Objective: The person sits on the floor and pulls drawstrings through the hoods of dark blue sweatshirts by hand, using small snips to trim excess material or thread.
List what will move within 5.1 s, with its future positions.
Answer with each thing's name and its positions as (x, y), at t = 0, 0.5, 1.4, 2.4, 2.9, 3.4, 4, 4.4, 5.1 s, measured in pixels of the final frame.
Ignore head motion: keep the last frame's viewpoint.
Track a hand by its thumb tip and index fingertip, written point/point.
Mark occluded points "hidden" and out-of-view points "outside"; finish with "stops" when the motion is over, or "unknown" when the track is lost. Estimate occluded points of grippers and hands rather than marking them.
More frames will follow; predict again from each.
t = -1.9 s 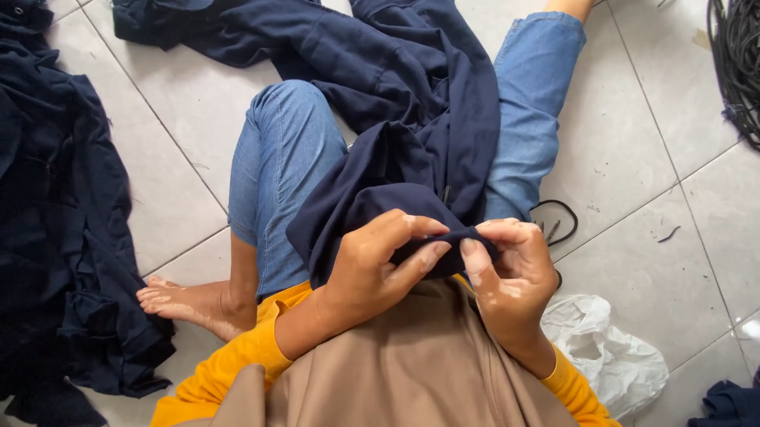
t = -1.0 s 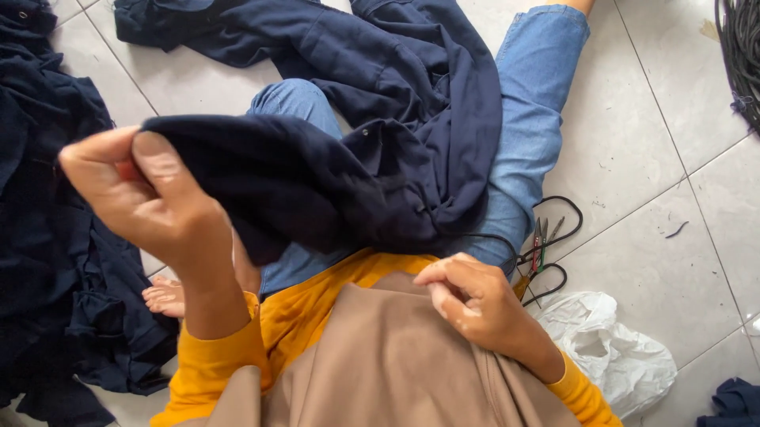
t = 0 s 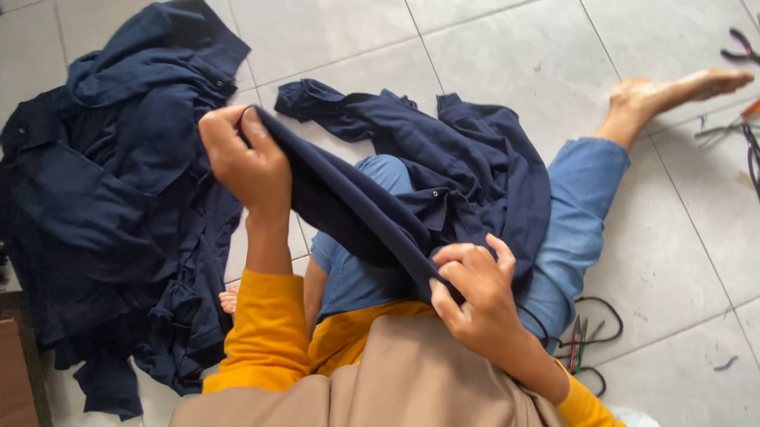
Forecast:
dark blue hooded sweatshirt: (433, 190) (444, 203) (479, 186) (510, 197) (507, 202) (515, 196) stops
black drawstring: (594, 326) (567, 373) (612, 298) (628, 304) (625, 312) (637, 312) (639, 318) stops
left hand: (243, 113)/(248, 121) (332, 47)/(323, 61) (440, 252)/(457, 237) (483, 276)/(481, 270) (484, 285)/(480, 277) (455, 242)/(448, 239) (480, 271)/(479, 264) (478, 274)/(483, 256) (473, 260)/(481, 252)
right hand: (436, 282)/(443, 288) (567, 311)/(565, 288) (528, 270)/(522, 266) (499, 291)/(491, 284) (485, 286)/(481, 282) (517, 290)/(525, 267) (497, 266)/(494, 265) (510, 258)/(508, 252) (499, 254)/(503, 249)

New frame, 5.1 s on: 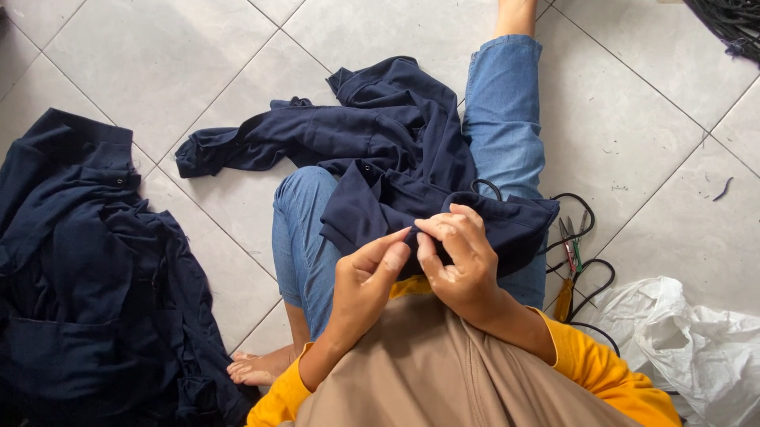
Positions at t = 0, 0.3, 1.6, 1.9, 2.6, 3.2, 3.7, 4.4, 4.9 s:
dark blue hooded sweatshirt: (410, 168) (408, 170) (406, 170) (406, 174) (393, 174) (380, 174) (386, 169) stops
black drawstring: (570, 229) (569, 228) (567, 230) (567, 230) (532, 212) (500, 196) stops
left hand: (401, 246)/(408, 231) (398, 250)/(397, 238) (407, 257)/(400, 246) (329, 237)/(326, 235) unknown
right hand: (419, 230)/(418, 224) (419, 230)/(415, 227) (415, 249)/(409, 246) (428, 267)/(420, 260) (572, 253)/(562, 246) (439, 268)/(431, 256) (442, 238)/(435, 235) (434, 242)/(434, 236) (441, 236)/(439, 238)

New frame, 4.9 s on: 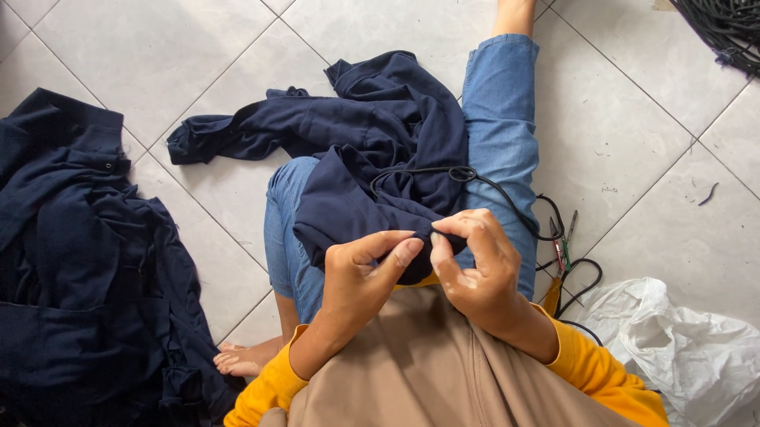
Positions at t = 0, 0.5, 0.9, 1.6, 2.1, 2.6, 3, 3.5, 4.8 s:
dark blue hooded sweatshirt: (380, 157) (372, 156) (381, 164) (372, 173) (390, 140) (413, 169) (372, 173) (377, 180) (380, 178)
black drawstring: (499, 190) (493, 187) (491, 187) (482, 190) (527, 215) (551, 285) (474, 185) (477, 190) (480, 189)
left hand: (417, 242)/(416, 235) (404, 253)/(411, 211) (429, 288)/(436, 233) (425, 288)/(434, 260) (437, 236)/(446, 221) (370, 256)/(345, 239) (385, 287)/(368, 239) (412, 271)/(412, 260) (393, 259)/(407, 250)
right hand: (437, 228)/(435, 229) (424, 232)/(424, 224) (433, 243)/(428, 239) (459, 241)/(453, 235) (577, 274)/(587, 267) (601, 226)/(606, 213) (443, 242)/(434, 236) (425, 258)/(423, 253) (408, 250)/(404, 246)

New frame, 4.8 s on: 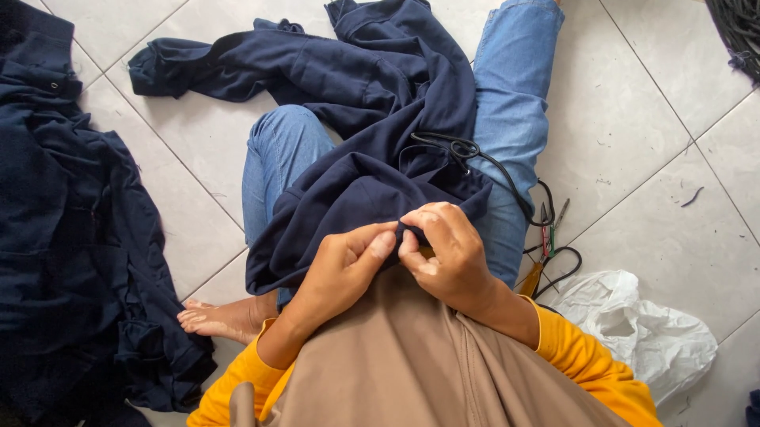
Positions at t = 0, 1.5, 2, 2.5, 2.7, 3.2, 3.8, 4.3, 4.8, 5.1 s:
dark blue hooded sweatshirt: (386, 140) (385, 135) (386, 130) (382, 129) (384, 125) (338, 151) (335, 170) (380, 151) (387, 154) (377, 154)
black drawstring: (496, 166) (510, 172) (505, 160) (510, 166) (511, 169) (577, 222) (601, 262) (574, 280) (567, 292) (557, 292)
left hand: (390, 232)/(406, 223) (384, 239)/(384, 246) unknown
right hand: (408, 224)/(405, 219) (399, 223)/(400, 225) outside outside outside outside (587, 167)/(579, 163) (436, 233)/(425, 218) (434, 223)/(426, 211) (434, 215)/(433, 210)

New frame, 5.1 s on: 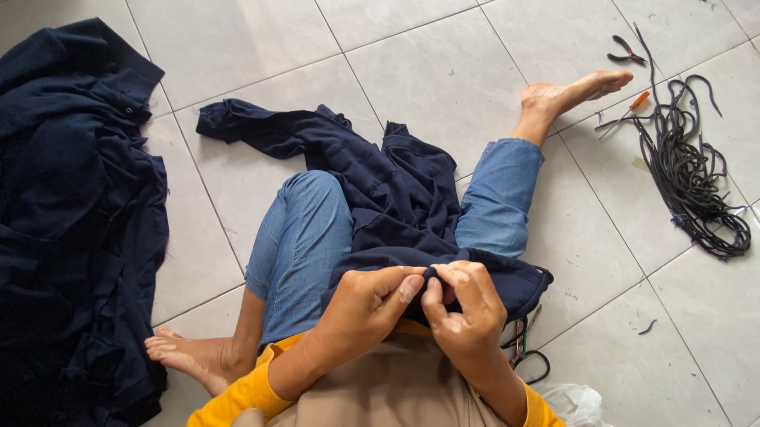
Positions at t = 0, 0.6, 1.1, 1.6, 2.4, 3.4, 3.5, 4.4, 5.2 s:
dark blue hooded sweatshirt: (401, 219) (400, 216) (394, 218) (362, 229) (375, 200) stops
black drawstring: (528, 356) (524, 349) (523, 358) (508, 367) (510, 337) (511, 336) (511, 338) (514, 337) (508, 335)
left hand: (415, 283)/(428, 273) (403, 279)/(400, 279) (339, 204)/(332, 215) (221, 179)/(236, 174) (401, 274)/(396, 270) (393, 284)/(401, 271) (397, 289)/(395, 274) (373, 259)/(372, 263) (394, 290)/(398, 271)
right hand: (437, 276)/(437, 271) (421, 284)/(420, 274) (419, 307)/(421, 314) (519, 270)/(514, 278) (417, 274)/(414, 266) (415, 272)/(414, 265) (424, 271)/(421, 263) (421, 283)/(413, 273) (416, 272)/(415, 271)

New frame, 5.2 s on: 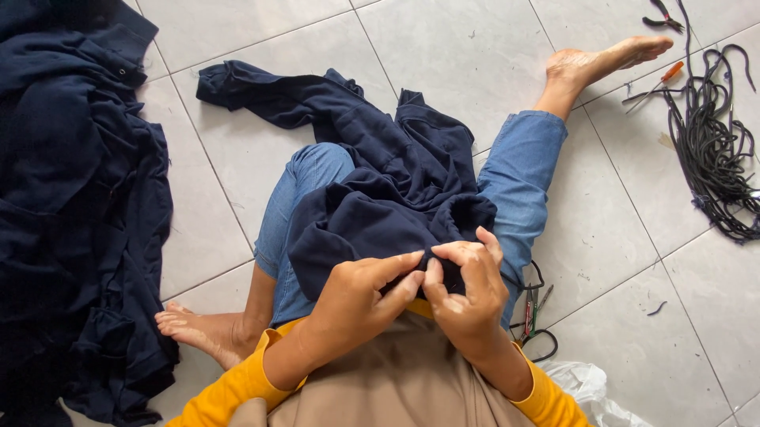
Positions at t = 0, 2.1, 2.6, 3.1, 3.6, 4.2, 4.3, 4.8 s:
dark blue hooded sweatshirt: (398, 180) (422, 193) (429, 179) stops
black drawstring: (537, 329) (532, 334) (552, 318) (545, 320) (548, 319) stops
left hand: (414, 276)/(418, 256) (336, 241)/(348, 230) (433, 258)/(430, 254) (426, 261)/(431, 253) (419, 251)/(425, 264) (396, 221)/(392, 223) (388, 213)/(384, 214) (450, 269)/(439, 265)
right hand: (438, 258)/(438, 257) (549, 232)/(544, 205) (460, 250)/(457, 239) (451, 251)/(451, 245) (440, 252)/(440, 239) (445, 270)/(437, 258) (456, 271)/(445, 261) (467, 276)/(456, 266)

